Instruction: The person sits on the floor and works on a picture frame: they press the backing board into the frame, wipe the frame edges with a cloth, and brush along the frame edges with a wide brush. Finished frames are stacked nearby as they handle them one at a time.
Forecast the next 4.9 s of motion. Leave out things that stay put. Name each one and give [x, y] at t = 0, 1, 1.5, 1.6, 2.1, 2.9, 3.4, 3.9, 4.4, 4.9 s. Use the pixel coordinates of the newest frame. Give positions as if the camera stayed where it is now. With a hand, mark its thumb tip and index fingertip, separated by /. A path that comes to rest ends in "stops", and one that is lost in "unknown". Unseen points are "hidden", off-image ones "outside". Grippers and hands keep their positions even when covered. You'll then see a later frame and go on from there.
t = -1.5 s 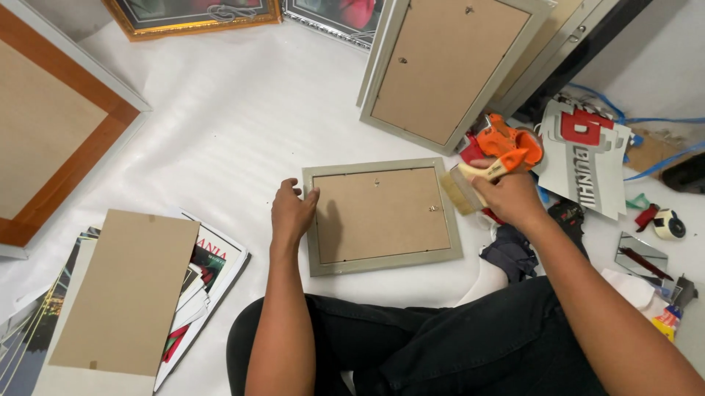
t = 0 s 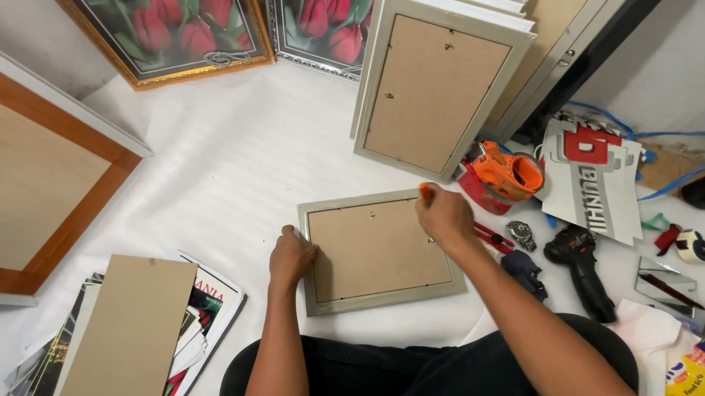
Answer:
wide paintbrush with orange-tipped wooden handle: [437, 216] [492, 236] [470, 240] stops
left hand: [314, 248]/[291, 233] [310, 239]/[290, 233] [310, 242]/[288, 233] [310, 243]/[287, 232] [316, 246]/[297, 252] [315, 247]/[303, 263] [313, 251]/[300, 263] [311, 256]/[302, 259] [318, 260]/[300, 252] [313, 260]/[298, 254]
right hand: [424, 203]/[423, 196] [477, 215]/[493, 202] [461, 225]/[475, 204] [460, 226]/[471, 209] [444, 232]/[447, 225] [458, 230]/[458, 231] [444, 238]/[451, 228] [462, 234]/[480, 219] [463, 231]/[477, 222] [460, 229]/[470, 216]

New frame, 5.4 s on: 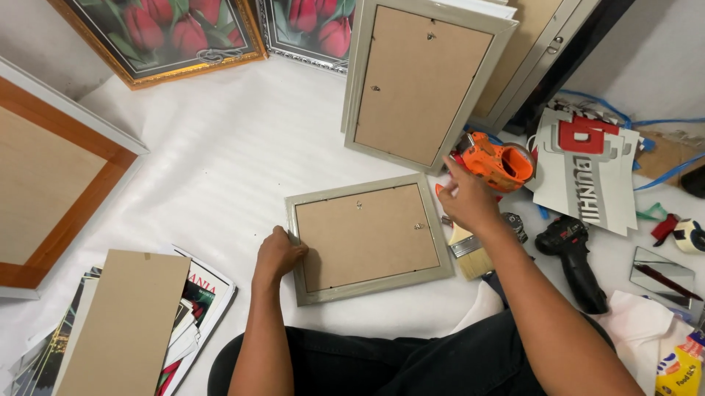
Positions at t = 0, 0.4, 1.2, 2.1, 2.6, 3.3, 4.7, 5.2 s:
wide paintbrush with orange-tipped wooden handle: [460, 233] [460, 233] [460, 233] [459, 230] [298, 203] [479, 218] [463, 245] [457, 213]
left hand: [302, 252]/[288, 244] [301, 253]/[288, 242] [310, 236]/[283, 223] [294, 228]/[272, 221] [306, 245]/[285, 238] [308, 245]/[288, 238] [311, 250]/[291, 238] [306, 246]/[290, 234]
right hand: [447, 193]/[443, 160] [441, 236]/[444, 229] [415, 201]/[409, 183] [451, 221]/[466, 207] [302, 195]/[308, 185] [458, 198]/[461, 209] [445, 230]/[447, 230] [449, 196]/[460, 207]

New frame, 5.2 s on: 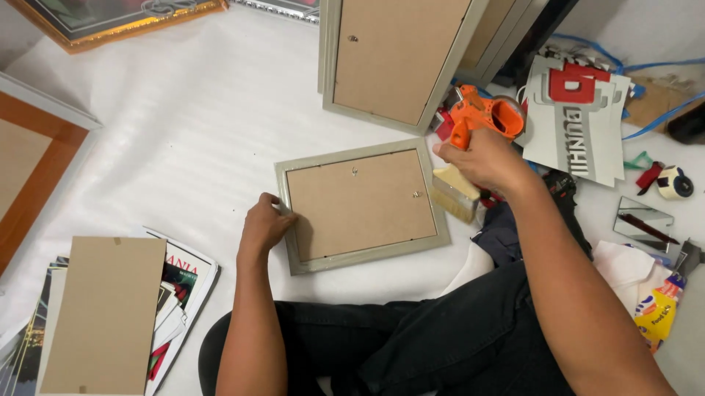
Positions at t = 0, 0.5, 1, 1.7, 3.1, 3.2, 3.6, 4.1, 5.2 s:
wide paintbrush with orange-tipped wooden handle: [455, 176] [309, 257] [274, 239] [444, 167] [493, 198] [485, 194] stops
left hand: [294, 218]/[276, 206] [264, 189]/[239, 185] [259, 181]/[245, 183] [283, 192]/[268, 189] [281, 199]/[271, 198] [281, 199]/[270, 198] [282, 201]/[269, 198] [300, 199]/[291, 184] [286, 224]/[272, 217]
right hand: [445, 159]/[456, 170] [331, 248]/[324, 244] [300, 221]/[305, 222] [454, 154]/[457, 154] [456, 181]/[457, 168] [455, 180]/[457, 165] [424, 179]/[430, 164] [415, 185]/[403, 155] [417, 202]/[427, 176]

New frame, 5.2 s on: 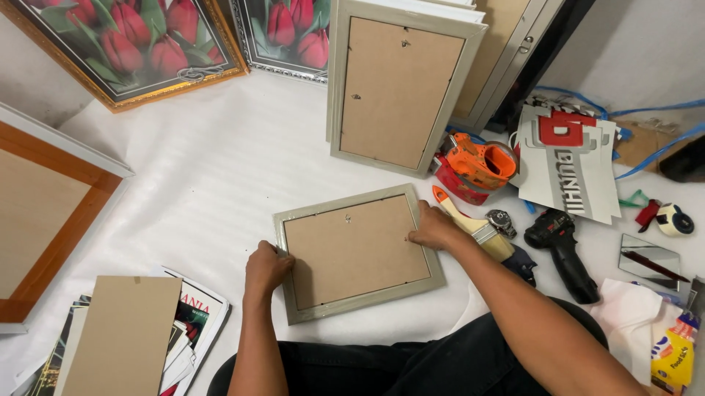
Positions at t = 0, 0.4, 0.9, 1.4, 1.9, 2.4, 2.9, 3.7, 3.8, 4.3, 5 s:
wide paintbrush with orange-tipped wooden handle: [474, 225] [474, 225] [461, 229] [394, 230] [289, 245] [431, 200] [440, 193] [445, 228] stops
left hand: [289, 262]/[276, 256] [296, 263]/[275, 268] [295, 260]/[287, 277] [269, 237]/[266, 244] [263, 231]/[268, 245] [279, 239]/[283, 246] [277, 242]/[281, 250] [278, 238]/[267, 238] [281, 239]/[267, 238] [284, 241]/[267, 240] [285, 247]/[281, 270]
right hand: [412, 236]/[421, 211] [469, 222]/[475, 215] [463, 240]/[467, 210] [402, 238]/[408, 226] [301, 254]/[297, 228] [436, 206]/[438, 191] [431, 190]/[442, 186] [441, 229]/[444, 215] [443, 222]/[446, 212] [432, 214]/[438, 204] [414, 234]/[424, 223]

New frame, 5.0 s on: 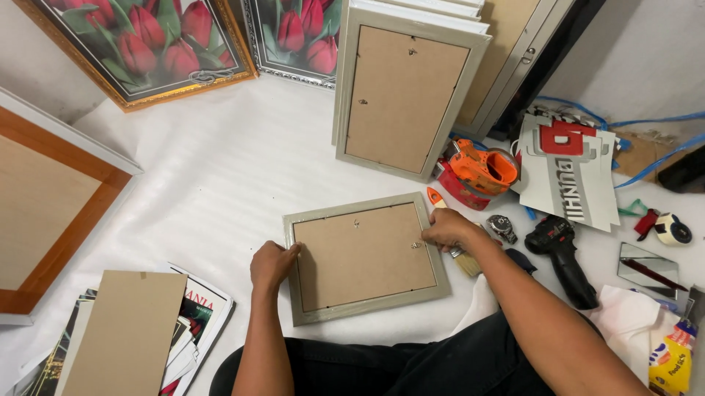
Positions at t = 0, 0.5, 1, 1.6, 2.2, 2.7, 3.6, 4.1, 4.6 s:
wide paintbrush with orange-tipped wooden handle: [453, 235] [453, 235] [453, 235] [465, 213] [300, 241] [449, 226] [422, 194] [421, 248] [446, 212]
left hand: [296, 246]/[291, 269] [300, 252]/[286, 260] [300, 252]/[289, 260] [300, 256]/[285, 258] [281, 239]/[272, 219] [281, 227]/[248, 199] [304, 251]/[279, 230] [307, 249]/[280, 231] [303, 242]/[275, 223]
right hand: [422, 238]/[433, 228] [424, 238]/[434, 230] [421, 210]/[412, 178] [456, 211]/[464, 196] [291, 230]/[284, 218] [428, 220]/[434, 203] [423, 184]/[426, 180] [427, 242]/[425, 234] [448, 201]/[452, 203]

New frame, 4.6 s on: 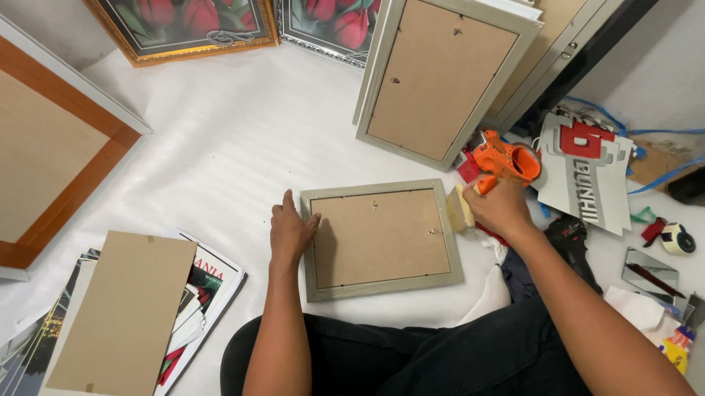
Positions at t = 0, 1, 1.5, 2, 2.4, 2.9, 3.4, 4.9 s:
wide paintbrush with orange-tipped wooden handle: [467, 201] [475, 209] [454, 209] [443, 198] [312, 210] [490, 209] [474, 226] [468, 236]
left hand: [317, 217]/[288, 195] [356, 200]/[343, 175] [404, 232]/[363, 178] [313, 222]/[279, 206] [308, 236]/[293, 218] [319, 235]/[296, 220] [313, 241]/[295, 247] [313, 245]/[295, 245]
right hand: [468, 191]/[471, 193] [441, 186]/[447, 158] [418, 218]/[429, 171] [440, 177]/[443, 178] [309, 203]/[309, 204] [482, 185]/[488, 194] [462, 213]/[464, 195] [438, 236]/[447, 223]

